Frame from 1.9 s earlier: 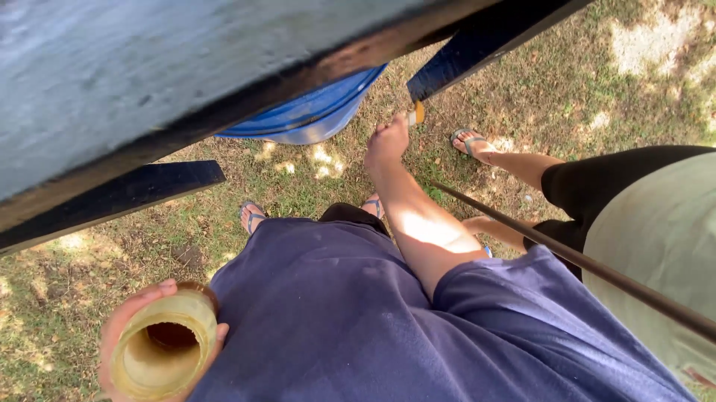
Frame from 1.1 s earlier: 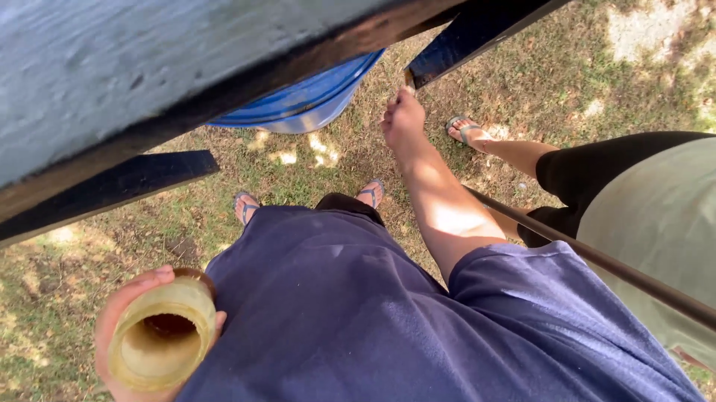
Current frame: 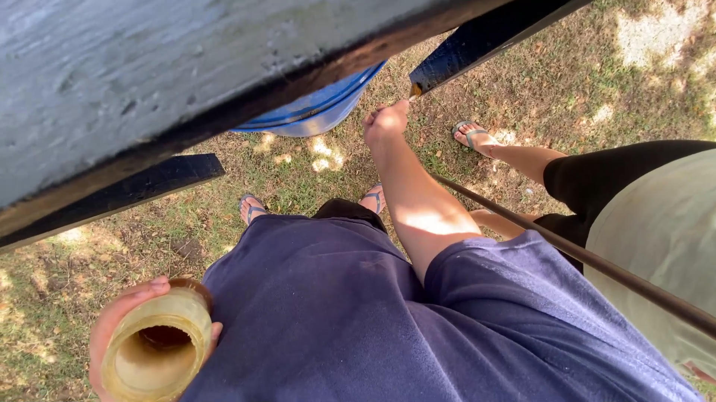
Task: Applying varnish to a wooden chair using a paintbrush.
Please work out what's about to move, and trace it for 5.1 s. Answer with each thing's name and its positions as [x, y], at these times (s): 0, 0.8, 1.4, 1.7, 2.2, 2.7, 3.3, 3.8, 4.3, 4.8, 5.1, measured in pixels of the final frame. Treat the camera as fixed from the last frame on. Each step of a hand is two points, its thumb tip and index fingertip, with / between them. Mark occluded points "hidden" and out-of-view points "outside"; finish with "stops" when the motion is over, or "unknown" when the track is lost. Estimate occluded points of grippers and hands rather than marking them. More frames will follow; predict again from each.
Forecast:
glass jar of varnish: [158, 341] [164, 344] [156, 353] [156, 356] [165, 350] [166, 341] [157, 347] [154, 337] [130, 335] [122, 352] [144, 323]
wooden-handled paintbrush: [409, 99] [405, 101] [412, 106] [398, 110] [399, 88] [427, 99] [425, 74] [479, 31] [456, 60] outside outside
left hand: [220, 323]/[154, 289] [226, 329]/[163, 291] [221, 334]/[158, 299] [220, 343]/[151, 307] [227, 334]/[161, 301] [231, 330]/[165, 288] [220, 334]/[155, 294] [218, 333]/[146, 289] [197, 344]/[131, 278] [201, 347]/[125, 290] [214, 332]/[153, 261]
right hand: [406, 104]/[387, 107] [407, 103]/[394, 106] [413, 107]/[397, 117] [396, 111]/[385, 120] [395, 91]/[392, 106] [424, 100]/[417, 102] [414, 76]/[403, 85] [460, 33]/[442, 44] [433, 71]/[418, 79] outside outside

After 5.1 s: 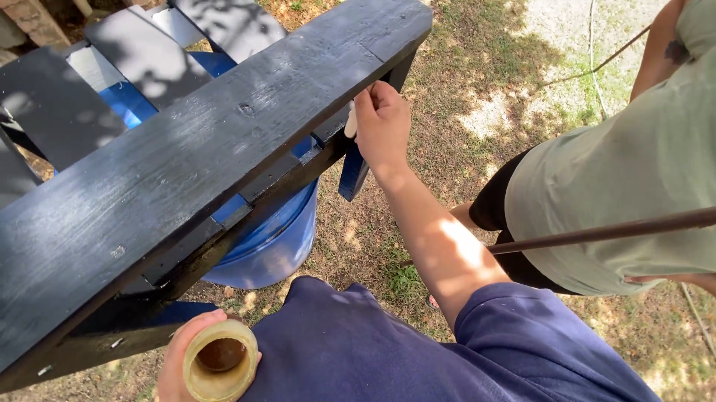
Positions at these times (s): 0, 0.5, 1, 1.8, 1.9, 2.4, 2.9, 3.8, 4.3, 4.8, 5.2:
glass jar of varnish: [220, 358] [229, 350] [222, 356] [227, 357] [224, 359] [215, 366] [204, 382] [228, 369] [315, 289] [341, 260] [346, 272]
wooden-handled paintbrush: [352, 118] [350, 128] [346, 139] [350, 150] [347, 174] [346, 160] [337, 213] [347, 227] [412, 221] [482, 325] [407, 302]
left hand: [265, 355]/[219, 313] [270, 355]/[230, 307] [264, 357]/[219, 313] [268, 357]/[224, 314] [265, 359]/[223, 318] [258, 361]/[212, 321] [245, 376]/[196, 356] [266, 359]/[222, 340] [337, 297]/[321, 258] [338, 244]/[327, 219] [335, 251]/[330, 230]
right hand: [363, 91]/[364, 113] [355, 97]/[349, 126] [339, 145]/[336, 164] [342, 152]/[336, 160] [338, 177]/[332, 186] [341, 165]/[339, 175] [329, 217]/[329, 220] [347, 241]/[348, 247] [409, 246]/[408, 229] [536, 389]/[528, 343] [411, 362]/[414, 311]

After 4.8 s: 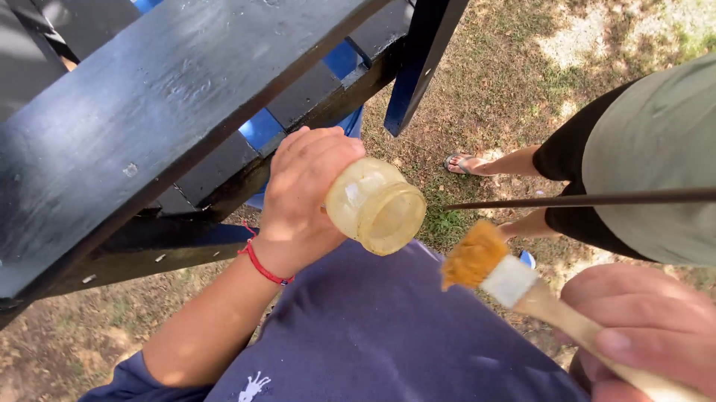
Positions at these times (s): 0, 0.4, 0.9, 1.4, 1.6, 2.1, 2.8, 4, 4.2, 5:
glass jar of varnish: [373, 204] [378, 218] [378, 219] [381, 221] [381, 222] [378, 227] [377, 219] [403, 188] [413, 182] [419, 190]
wooden-handled paintbrush: [543, 304] [448, 264] [437, 253] [437, 258] [436, 259] [434, 255] [447, 244] [489, 196] [511, 177] outside
left hand: [370, 185]/[359, 154] [367, 194]/[362, 169] [373, 191]/[364, 171] [370, 189]/[370, 173] [369, 191]/[369, 175] [364, 196]/[366, 179] [374, 191]/[366, 172] [417, 212]/[397, 156] [427, 208]/[409, 152] [437, 209]/[421, 160]
right hand: [607, 395]/[607, 337] [444, 335]/[456, 275] [428, 288]/[430, 245] [425, 295]/[423, 257] [430, 290]/[428, 260] [422, 285]/[426, 248] [437, 262]/[437, 240] [546, 175]/[511, 196] [569, 165]/[549, 154] [550, 13]/outside

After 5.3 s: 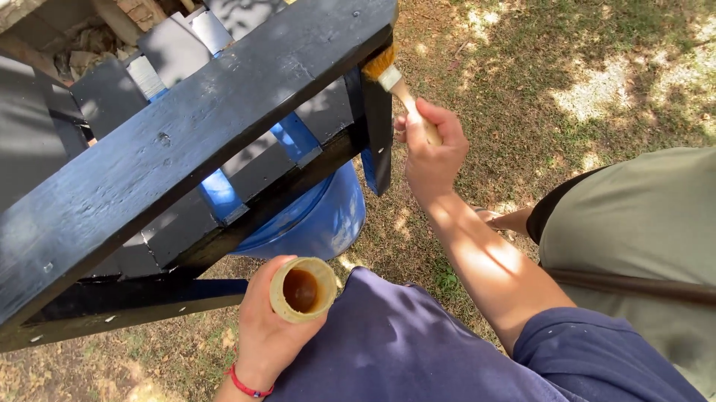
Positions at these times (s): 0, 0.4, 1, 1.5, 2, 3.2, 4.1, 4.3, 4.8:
glass jar of varnish: [302, 289] [275, 304] [268, 309] [276, 308] [265, 315] [261, 315] [260, 310] stops
wooden-handled paintbrush: [403, 93] [392, 85] [398, 111] [399, 127] [389, 138] [410, 67] [398, 159] [402, 142] [391, 156]
left hand: [325, 307]/[299, 262] [301, 323]/[278, 276] [295, 324]/[274, 276] [305, 323]/[278, 273] [298, 327]/[270, 280] [294, 327]/[265, 279] [291, 321]/[263, 276] stops
right hand: [411, 118]/[414, 108] [399, 114]/[405, 101] [413, 123]/[407, 134] [415, 133]/[416, 161] [402, 146]/[397, 155] [414, 86]/[417, 62] [405, 164]/[408, 183] [409, 154]/[408, 172] [396, 165]/[400, 175]

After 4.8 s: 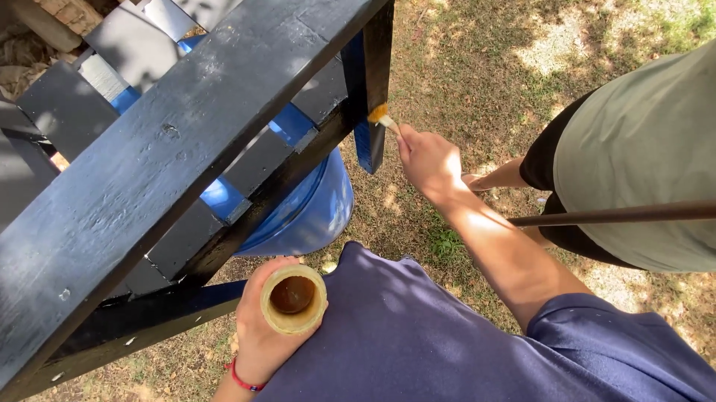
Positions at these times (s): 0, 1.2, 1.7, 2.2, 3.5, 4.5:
wooden-handled paintbrush: [393, 127] [391, 91] [382, 159] [398, 78] [396, 119] [418, 57]
right hand: [400, 135]/[403, 146] [399, 105]/[394, 100] [388, 160]/[389, 164] [406, 104]/[401, 112] [402, 121]/[409, 134] [425, 75]/[417, 77]

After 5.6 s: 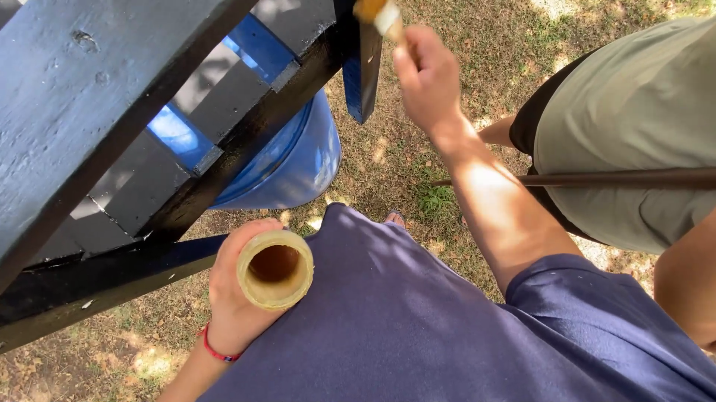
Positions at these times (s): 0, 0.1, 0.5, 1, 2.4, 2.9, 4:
glass jar of varnish: [274, 269] [270, 271] [273, 279] [275, 278] [265, 286] [275, 281] [268, 288]
wooden-handled paintbrush: [396, 31] [385, 63] [386, 113] [409, 41] [386, 118] outside [431, 55]
left hand: [308, 273]/[274, 228] [303, 276]/[267, 230] [306, 284]/[269, 238] [310, 283]/[271, 236] [299, 289]/[261, 246] [309, 287]/[270, 240] [302, 295]/[264, 249]
right hand: [400, 50]/[394, 51] [389, 74]/[384, 77] [390, 118]/[388, 121] [408, 53]/[407, 66] [393, 121]/[391, 133] [407, 14]/[406, 42] [438, 63]/[426, 90]

